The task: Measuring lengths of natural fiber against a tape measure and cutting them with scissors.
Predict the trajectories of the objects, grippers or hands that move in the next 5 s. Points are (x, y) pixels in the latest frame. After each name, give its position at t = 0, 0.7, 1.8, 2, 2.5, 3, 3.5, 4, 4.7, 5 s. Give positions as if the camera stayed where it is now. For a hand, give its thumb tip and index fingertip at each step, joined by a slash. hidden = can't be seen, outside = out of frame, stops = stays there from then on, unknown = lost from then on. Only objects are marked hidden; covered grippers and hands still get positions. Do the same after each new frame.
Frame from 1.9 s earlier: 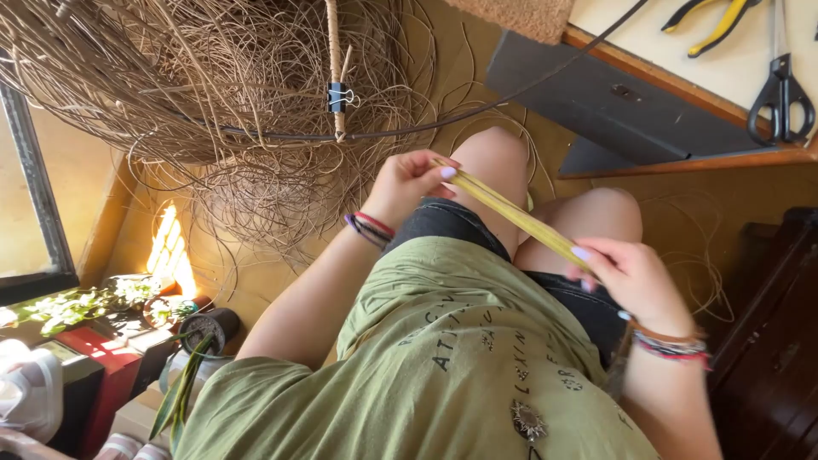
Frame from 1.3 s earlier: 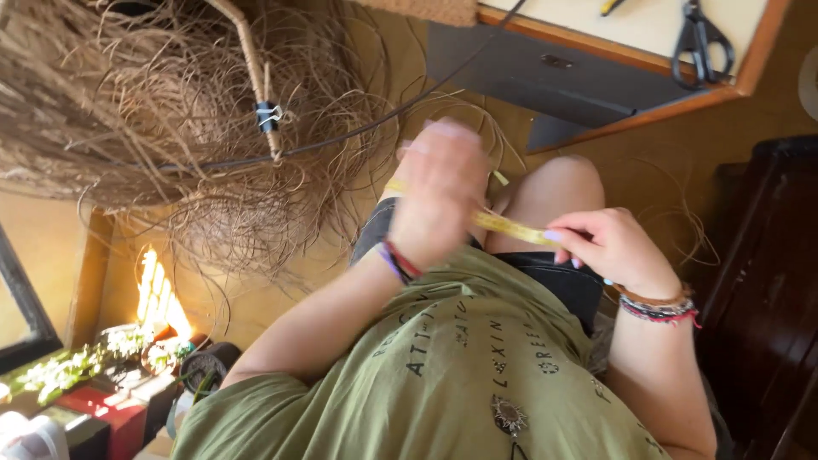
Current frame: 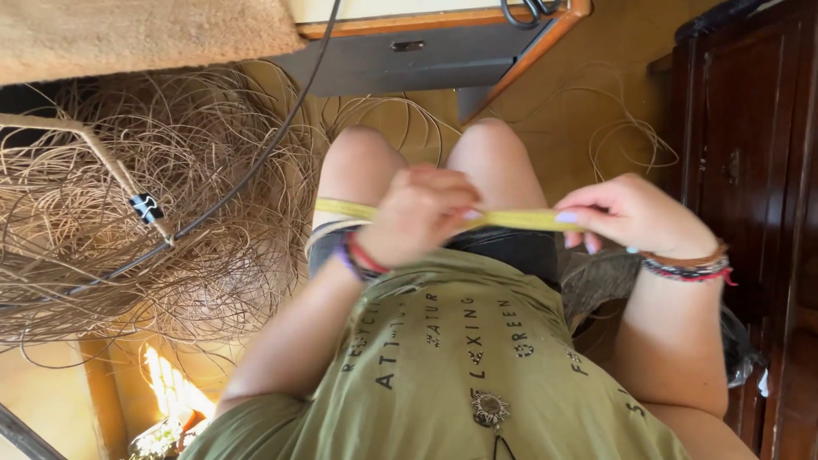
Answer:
yellow tape measure: (506, 220) (493, 203) (464, 238) (405, 238) stops
long tan fiber strand: (511, 213) (477, 200) (460, 209) (520, 210) (487, 163) (388, 121) (489, 176) (429, 169) (444, 170) (462, 178)
left hand: (478, 215)/(474, 209) (336, 203)/(343, 197) (356, 226)/(351, 203) (527, 214)/(511, 191) (483, 151)/(497, 169) (160, 77)/(170, 58) (479, 195)/(467, 177) (365, 191)/(354, 143) (382, 215)/(370, 159) (445, 195)/(434, 195)
right hand: (569, 221)/(552, 225) (620, 213)/(604, 220) (588, 216)/(570, 210) (549, 214)/(541, 212) (495, 161)/(478, 170) (582, 170)/(565, 167) (515, 194)/(503, 190) (533, 170)/(520, 164) (522, 159)/(515, 161) (497, 174)/(492, 173)

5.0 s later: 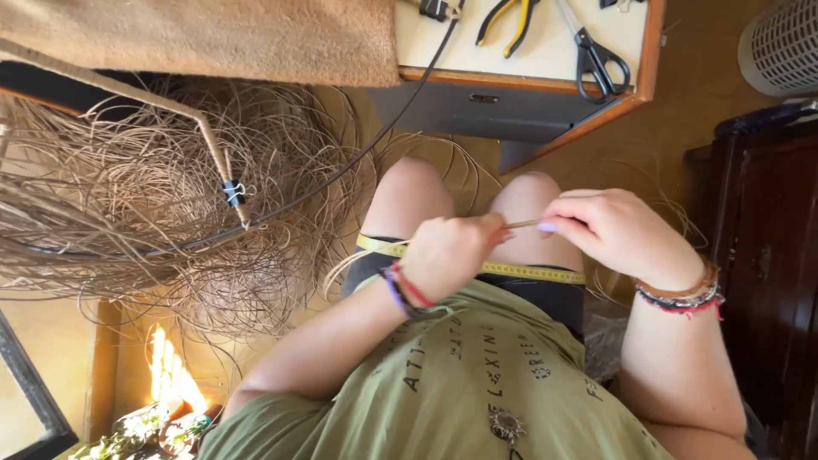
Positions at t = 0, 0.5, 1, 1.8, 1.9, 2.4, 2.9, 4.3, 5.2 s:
long tan fiber strand: (521, 225) (521, 192) (492, 150) (413, 174) (426, 229) (519, 210) (510, 211) (534, 183) (507, 211)
left hand: (503, 237)/(491, 235) (504, 211)/(499, 227) (492, 162)/(516, 184) (534, 228)/(553, 152) (553, 243)/(557, 180) (474, 211)/(489, 143) (405, 216)/(409, 211) (540, 198)/(548, 230) (471, 162)/(409, 82)
right hand: (555, 228)/(549, 226) (551, 199)/(547, 193) (514, 199)/(505, 155) (570, 239)/(556, 230) (567, 247)/(553, 236) (576, 221)/(572, 219) (606, 225)/(603, 231) (556, 172)/(523, 163) (589, 245)/(599, 252)

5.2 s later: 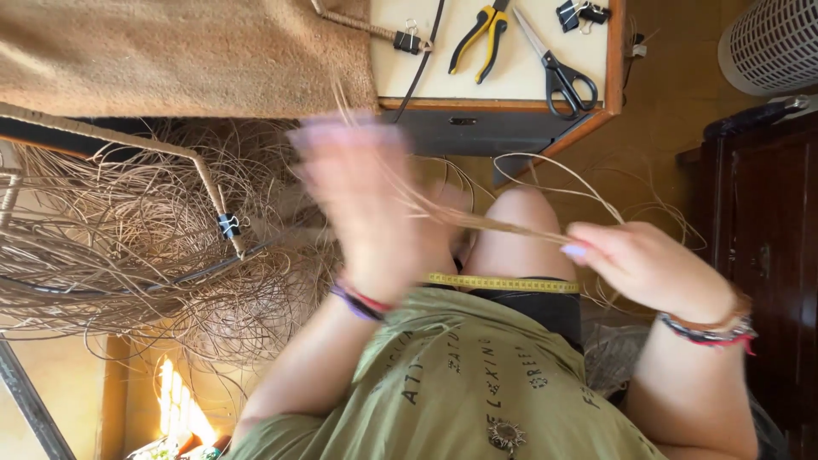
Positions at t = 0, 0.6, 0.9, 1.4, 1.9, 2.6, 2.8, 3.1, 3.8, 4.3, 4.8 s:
long tan fiber strand: (492, 225) (492, 191) (521, 243) (505, 238) (509, 192) (442, 207) (473, 226) (531, 236) (518, 232) (490, 204) (403, 249)
left hand: (451, 182)/(381, 114) (372, 207)/(385, 168) (498, 250)/(500, 242) (506, 265)/(508, 172) (523, 211)/(541, 206) (186, 125)/(225, 132) (351, 121)/(273, 88) (488, 224)/(521, 207) (479, 235)/(480, 227) (389, 199)/(386, 194) (510, 223)/(512, 203)
right hand: (573, 254)/(585, 259) (600, 234)/(606, 231) (546, 254)/(546, 248) (532, 248)/(512, 234) (518, 183)/(508, 183) (618, 258)/(619, 280) (589, 260)/(595, 270) (567, 248)/(567, 251) (557, 246)/(558, 242) (594, 234)/(598, 236) (540, 217)/(561, 215)

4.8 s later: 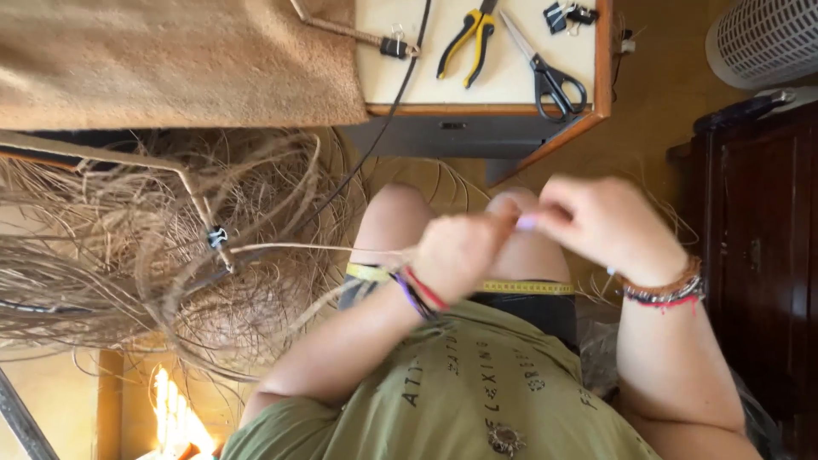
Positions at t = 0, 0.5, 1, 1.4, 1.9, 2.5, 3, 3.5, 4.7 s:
long tan fiber strand: (396, 256) (500, 182) (487, 183) (516, 210) (511, 213) (491, 193) (495, 187) (518, 214) (534, 228)
black-handled scissors: (544, 73) (547, 76) (608, 153) (550, 231) (555, 224) (553, 69) (544, 64) stops
left hand: (502, 226)/(504, 207) (486, 200)/(487, 194) (473, 200)/(478, 200) (501, 219)/(502, 230) (504, 222)/(500, 254) (488, 203)/(487, 232) (490, 197)/(489, 228) (485, 226)/(526, 201) (508, 184)/(503, 167)
right hand: (532, 220)/(553, 218) (560, 112)/(567, 68) (589, 188)/(589, 171) (540, 277)/(528, 247) (539, 265)/(540, 268) (565, 97)/(575, 80) (547, 202)/(526, 201) (533, 208)/(525, 202) (601, 217)/(621, 185)

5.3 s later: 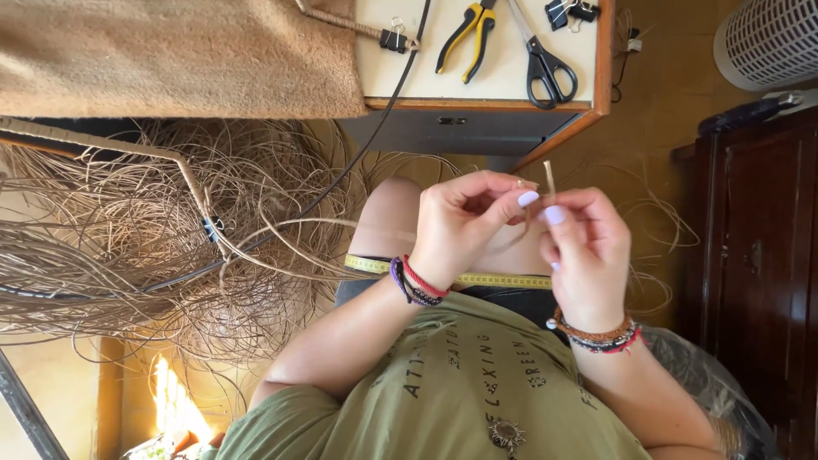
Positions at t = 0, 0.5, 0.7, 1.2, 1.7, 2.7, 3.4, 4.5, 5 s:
long tan fiber strand: (530, 211) (518, 205) (513, 212) (500, 186) (432, 242) (535, 210) (546, 229) (549, 195) (579, 230)
left hand: (526, 196)/(524, 193) (523, 196)/(520, 188) (516, 193)/(514, 188) (360, 127)/(361, 121) (563, 264)/(549, 241) (418, 206)/(420, 208) (468, 231)/(477, 230) (429, 191)/(410, 197) (491, 229)/(515, 207)
right hand: (553, 206)/(548, 196) (526, 218)/(521, 218) (522, 218)/(509, 220) (644, 253)/(627, 249) (577, 268)/(574, 269) (680, 245)/(668, 242) (660, 261)/(645, 253) (688, 273)/(677, 267) (663, 266)/(655, 248)

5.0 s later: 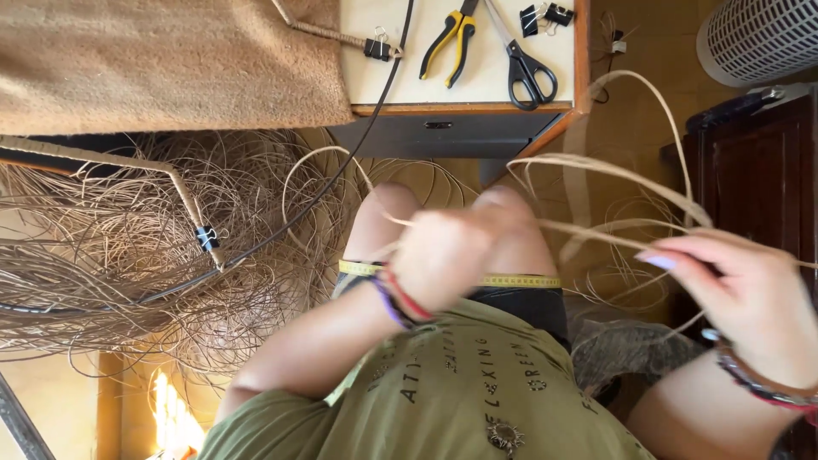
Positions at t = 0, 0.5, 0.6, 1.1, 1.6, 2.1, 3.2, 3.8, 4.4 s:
long tan fiber strand: (575, 230) (571, 228) (555, 239) (534, 191) (547, 217) (542, 221) (556, 201) (540, 230) (539, 166)
left hand: (488, 230)/(512, 208) (550, 278)/(548, 257) (519, 243)/(531, 223) (412, 190)/(404, 192) (519, 219)/(516, 216) (505, 225)/(499, 225) (469, 195)/(472, 186) (535, 239)/(533, 220) (469, 190)/(462, 190)
right hand: (660, 264)/(651, 248) (570, 260)/(562, 251) (584, 255)/(575, 243) (655, 232)/(644, 223) (585, 229)/(576, 204) (607, 206)/(591, 202) (638, 217)/(646, 216) (548, 238)/(551, 232) (609, 253)/(614, 231)

